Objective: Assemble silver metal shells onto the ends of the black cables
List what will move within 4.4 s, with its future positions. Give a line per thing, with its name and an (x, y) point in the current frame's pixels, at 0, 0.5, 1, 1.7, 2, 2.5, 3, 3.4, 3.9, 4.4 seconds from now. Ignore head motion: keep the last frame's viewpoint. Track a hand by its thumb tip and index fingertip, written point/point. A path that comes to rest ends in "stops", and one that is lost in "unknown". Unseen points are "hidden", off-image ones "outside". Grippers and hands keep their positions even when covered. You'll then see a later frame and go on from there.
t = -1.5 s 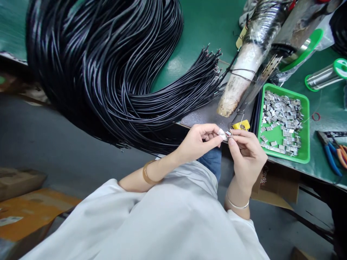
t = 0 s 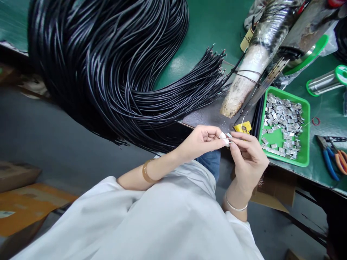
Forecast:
black cable: (214, 137) (213, 140) (214, 132) (217, 128) (216, 127) (216, 127) (217, 127) (218, 128) (217, 135) (214, 132)
silver metal shell: (229, 136) (235, 133) (232, 133) (235, 127) (235, 126) (235, 126) (235, 128) (237, 128) (235, 137) (234, 132)
thin solder wire: (242, 123) (243, 123) (251, 120) (236, 133) (236, 133) (236, 133) (236, 134) (248, 116) (243, 123) (246, 121)
left hand: (236, 149)/(225, 145) (229, 148)/(225, 145) (231, 136)/(229, 138) (230, 129)/(228, 131) (231, 128)/(230, 129) (229, 130)/(228, 131) (229, 131)/(228, 132) (229, 131)/(229, 133) (233, 140)/(228, 141) (230, 133)/(228, 138)
right hand: (230, 143)/(231, 138) (239, 143)/(238, 139) (236, 143)/(240, 143) (234, 137)/(237, 139) (234, 136)/(237, 138) (234, 137)/(236, 138) (234, 137)/(236, 138) (234, 135)/(236, 135) (237, 139)/(240, 139) (234, 138)/(239, 139)

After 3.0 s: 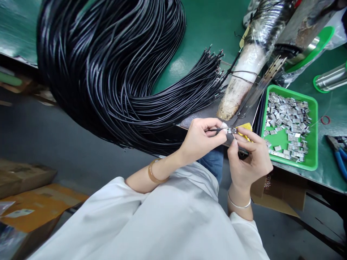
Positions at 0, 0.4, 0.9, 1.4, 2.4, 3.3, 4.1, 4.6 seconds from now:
black cable: (215, 130) (216, 130) (215, 138) (213, 135) (214, 131) (206, 157) hidden hidden
black cable: hidden hidden hidden hidden hidden hidden (114, 60) (220, 158)
silver metal shell: (234, 131) (235, 131) (234, 140) (232, 135) (232, 130) (216, 160) hidden hidden
thin solder wire: (235, 137) (247, 118) (242, 125) (245, 123) (251, 115) (280, 128) (276, 112) (280, 114)
left hand: (227, 133)/(226, 135) (228, 134)/(228, 136) (231, 143)/(226, 145) (228, 136)/(226, 141) (229, 132)/(226, 137) (209, 161)/(209, 163) (151, 83)/(159, 83) (232, 169)/(237, 170)
right hand: (233, 140)/(234, 141) (233, 137)/(235, 138) (236, 142)/(239, 143) (234, 141)/(237, 142) (230, 140)/(233, 144) (288, 157)/(300, 150) (275, 139)/(280, 142) (286, 139)/(293, 144)

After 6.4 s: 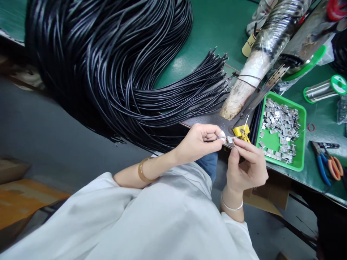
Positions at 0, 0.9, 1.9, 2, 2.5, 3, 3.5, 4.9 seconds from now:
black cable: (213, 139) (216, 129) (216, 130) (216, 130) (217, 135) (214, 147) (213, 136) (216, 130)
silver metal shell: (230, 140) (235, 129) (235, 131) (236, 130) (236, 142) (232, 144) (233, 135) (235, 129)
thin solder wire: (246, 124) (247, 120) (248, 118) (245, 119) (241, 124) (239, 141) (249, 119) (247, 119)
left hand: (227, 144)/(222, 145) (229, 131)/(229, 134) (228, 132)/(229, 136) (229, 133)/(230, 136) (235, 142)/(227, 145) (229, 148)/(230, 149) (229, 138)/(227, 141) (228, 132)/(227, 135)
right hand: (234, 147)/(237, 147) (231, 139)/(234, 139) (232, 135)/(235, 136) (232, 135)/(234, 136) (230, 145)/(234, 146) (249, 145)/(256, 145) (231, 141)/(235, 142) (230, 139)/(234, 140)

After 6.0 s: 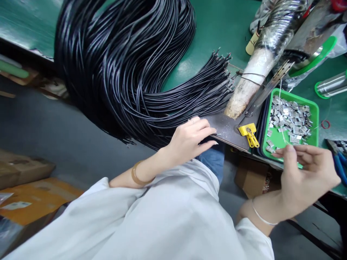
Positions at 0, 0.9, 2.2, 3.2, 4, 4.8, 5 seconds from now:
black cable: hidden (196, 183) (216, 138) (218, 142) (226, 149) (219, 137) (219, 134)
silver metal shell: hidden hidden (260, 141) (235, 144) (239, 142) (241, 138) (238, 135)
thin solder wire: (281, 119) (323, 131) (262, 118) (248, 124) (249, 122) (250, 124) (252, 122)
left hand: (216, 143)/(216, 137) (202, 198)/(204, 191) (235, 143)/(227, 141) (233, 148)/(232, 149) (236, 152)/(239, 154) (241, 143)/(230, 145) (242, 139)/(231, 143)
right hand: (281, 145)/(290, 144) (279, 129)/(280, 131) (260, 148)/(264, 151) (237, 149)/(234, 146) (240, 147)/(238, 150) (247, 146)/(250, 147) (237, 146)/(241, 146)

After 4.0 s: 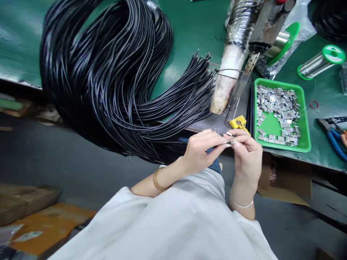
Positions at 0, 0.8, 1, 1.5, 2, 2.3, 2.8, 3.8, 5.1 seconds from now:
black cable: (218, 144) (209, 133) (208, 131) (211, 126) (210, 124) (211, 125) (212, 131) (209, 129) (209, 142)
silver metal shell: (230, 135) (231, 131) (227, 129) (228, 123) (228, 121) (230, 122) (229, 130) (229, 126) (232, 140)
thin solder wire: (235, 114) (236, 116) (238, 114) (240, 108) (240, 106) (234, 115) (232, 115) (236, 115) (238, 116)
left hand: (228, 145)/(231, 146) (230, 135)/(222, 139) (230, 132)/(222, 138) (224, 127)/(225, 130) (222, 125)/(225, 127) (222, 127)/(226, 127) (223, 133)/(224, 136) (224, 128)/(226, 130) (225, 144)/(223, 144)
right hand: (231, 140)/(231, 143) (238, 138)/(240, 138) (229, 139)/(232, 139) (228, 135)/(229, 135) (228, 132)/(230, 134) (229, 129)/(229, 129) (232, 133)/(234, 132) (228, 132)/(229, 131) (235, 134)/(238, 135)

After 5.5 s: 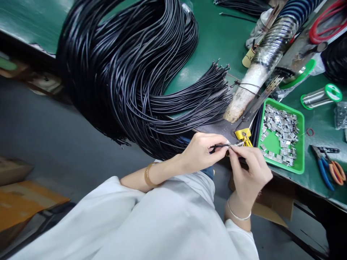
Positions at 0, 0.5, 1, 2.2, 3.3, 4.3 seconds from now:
black cable: (218, 146) (219, 148) (217, 139) (216, 134) (206, 147) hidden
silver metal shell: (233, 146) (238, 146) (233, 139) (235, 134) hidden hidden
thin solder wire: (241, 142) (250, 142) (252, 126) (246, 125) hidden hidden
left hand: (227, 148)/(227, 150) (227, 150)/(232, 150) (231, 143)/(229, 144) (229, 135)/(227, 139) (217, 150)/(219, 148) (230, 130)/(226, 128)
right hand: (232, 150)/(232, 148) (255, 151)/(254, 153) (233, 146)/(236, 146) (233, 142)/(236, 142) unknown

